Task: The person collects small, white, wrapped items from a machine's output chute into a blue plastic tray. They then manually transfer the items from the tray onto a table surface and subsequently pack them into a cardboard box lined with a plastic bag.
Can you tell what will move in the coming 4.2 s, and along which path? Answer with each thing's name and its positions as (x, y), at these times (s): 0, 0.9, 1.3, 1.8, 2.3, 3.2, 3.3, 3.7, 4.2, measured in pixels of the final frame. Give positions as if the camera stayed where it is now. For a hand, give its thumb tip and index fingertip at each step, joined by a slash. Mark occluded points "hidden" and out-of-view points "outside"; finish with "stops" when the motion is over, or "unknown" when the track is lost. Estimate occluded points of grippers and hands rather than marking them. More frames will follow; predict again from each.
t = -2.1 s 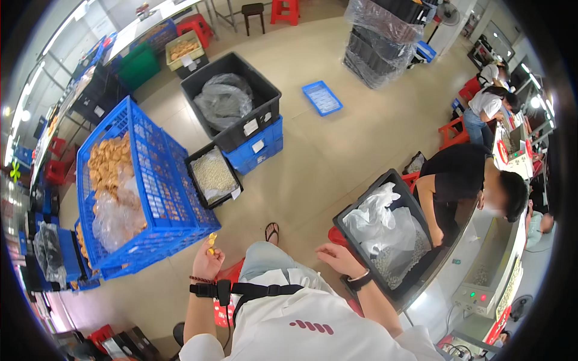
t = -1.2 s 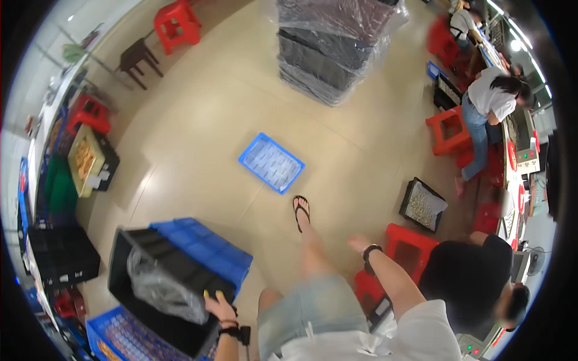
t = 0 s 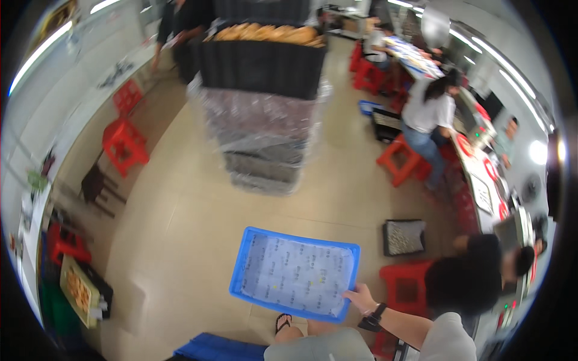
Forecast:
blue plastic tray: (294, 274) outside hidden outside outside outside stops
left hand: outside outside/(448, 359) outside/(453, 359) (437, 352)/(446, 345) (446, 337)/(452, 328) (471, 320)/(470, 317) (468, 317)/(467, 315) (468, 312)/(465, 313) (469, 312)/(466, 313)

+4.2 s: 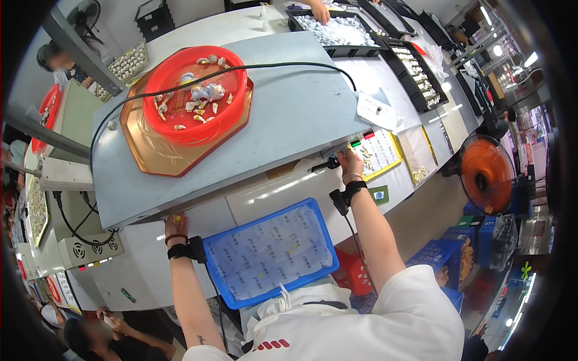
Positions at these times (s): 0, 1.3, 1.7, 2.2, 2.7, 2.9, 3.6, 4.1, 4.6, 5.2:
paper-covered cardboard sheet: (253, 180) (233, 196) (222, 203) (223, 206) (231, 216) (232, 224) (244, 242) (244, 253) (248, 274) (329, 286)
pile of small white pieces: hidden hidden hidden hidden (191, 218) (199, 221) (216, 232) (221, 244) (236, 262) (315, 296)
left hand: (170, 214)/(174, 213) (175, 221)/(175, 222) (165, 217)/(167, 216) (166, 216)/(166, 214) (167, 235)/(166, 229) (169, 247)/(168, 240) (176, 262)/(177, 251) (187, 271)/(175, 248) (220, 294)/(196, 282) (238, 275)/(218, 262)
right hand: (348, 148)/(345, 151) (320, 168)/(320, 166) (318, 162)/(318, 157) (317, 162)/(316, 153) (329, 182)/(326, 169) (335, 194)/(332, 180) (344, 199)/(334, 188) (343, 206)/(337, 190) (339, 242)/(338, 224) (319, 266)/(309, 248)

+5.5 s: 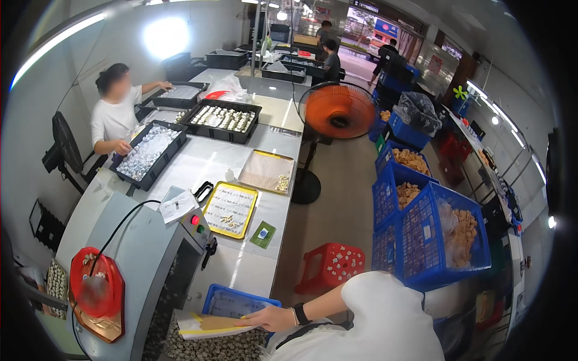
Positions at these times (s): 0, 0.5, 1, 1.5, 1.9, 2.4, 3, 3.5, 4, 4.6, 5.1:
paper-covered cardboard sheet: (212, 336) (214, 341) (210, 341) (215, 337) (213, 338) (212, 341) (209, 346) (206, 339) (190, 330) (97, 262) (108, 267)
pile of small white pieces: (217, 347) (214, 350) (216, 336) (220, 341) (217, 342) (215, 346) (210, 339) (236, 340) (231, 341) stops
right hand: (262, 323)/(236, 323) (272, 324)/(249, 328) (255, 320)/(244, 313) (245, 315)/(223, 309) (258, 320)/(230, 315) (266, 321)/(237, 320) (268, 317)/(242, 315) (268, 314)/(253, 308) (260, 294)/(254, 287) (187, 213)/(182, 216) (165, 241)/(159, 244)

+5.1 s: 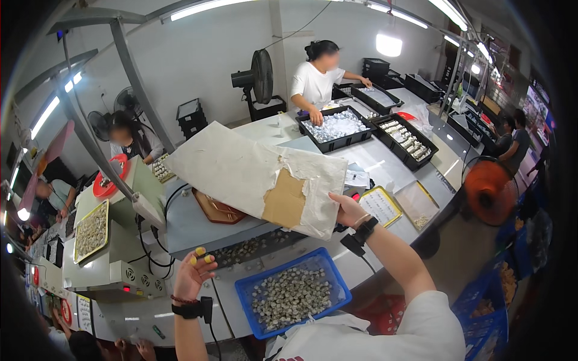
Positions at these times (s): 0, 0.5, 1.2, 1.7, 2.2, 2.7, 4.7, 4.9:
paper-covered cardboard sheet: (260, 179) (264, 186) (264, 186) (271, 138) (237, 190) stops
left hand: (192, 256)/(201, 251) (216, 310)/(220, 306) (218, 316)/(204, 313) (219, 313)/(206, 310) (217, 315)/(205, 311) (218, 305)/(200, 290) (263, 274)/(260, 271) (268, 269)/(267, 264)
right hand: (330, 193)/(321, 193) (346, 247)/(340, 255) (342, 238)/(340, 226) (364, 148)/(365, 143) (358, 197)/(346, 186) (327, 246)/(323, 235) (276, 259)/(274, 255) (288, 269)/(288, 268)

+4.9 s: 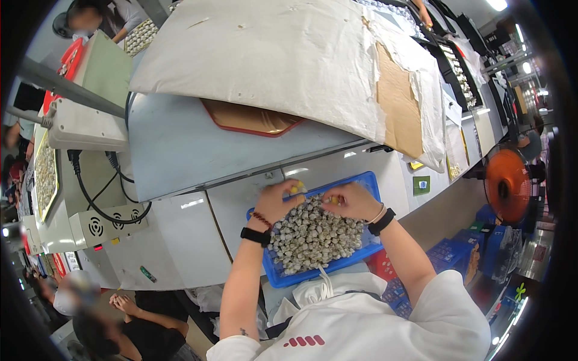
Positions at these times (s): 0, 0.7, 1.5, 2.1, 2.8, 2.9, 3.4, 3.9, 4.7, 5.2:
loose small white pieces: (254, 158) (254, 158) (254, 158) (266, 141) (276, 125) (281, 129) (263, 150) (288, 146) (253, 131) (253, 131)
left hand: (295, 192)/(292, 183) (301, 201)/(297, 189) (241, 187)/(216, 167) (269, 150)/(249, 128) (285, 110)/(282, 108) (295, 116)/(292, 111) (325, 237)/(311, 223) (260, 152)/(251, 146) (302, 148)/(298, 141) (215, 133)/(204, 129)
right hand: (330, 202)/(328, 198) (312, 149)/(315, 140) (358, 141)/(370, 114) (287, 149)/(282, 114) (285, 136)/(282, 120) (296, 132)/(293, 118) (337, 222)/(328, 201) (311, 122)/(307, 116) (350, 96)/(346, 88) (338, 77)/(335, 66)

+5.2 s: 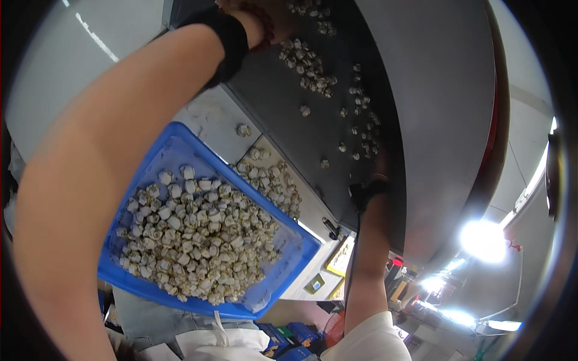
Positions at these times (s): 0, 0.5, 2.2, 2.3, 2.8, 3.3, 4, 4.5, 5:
loose small white pieces: (309, 68) (314, 92) (272, 165) (272, 168) (275, 187) (259, 161) stops
left hand: (282, 13)/outside (322, 29)/(315, 17) (308, 37)/(303, 33) (315, 46)/(310, 43) (271, 161)/(274, 161) (274, 59)/(279, 53) (168, 197)/(185, 181) (79, 283)/(75, 267) (93, 280)/(95, 263)
right hand: (371, 142)/(376, 134) (382, 149)/(387, 140) (347, 74)/(349, 67) (344, 62)/(343, 54) (292, 174)/(289, 167) (323, 88)/(321, 68) (345, 60)/(353, 47) (345, 146)/(343, 143) (311, 204)/(310, 196)

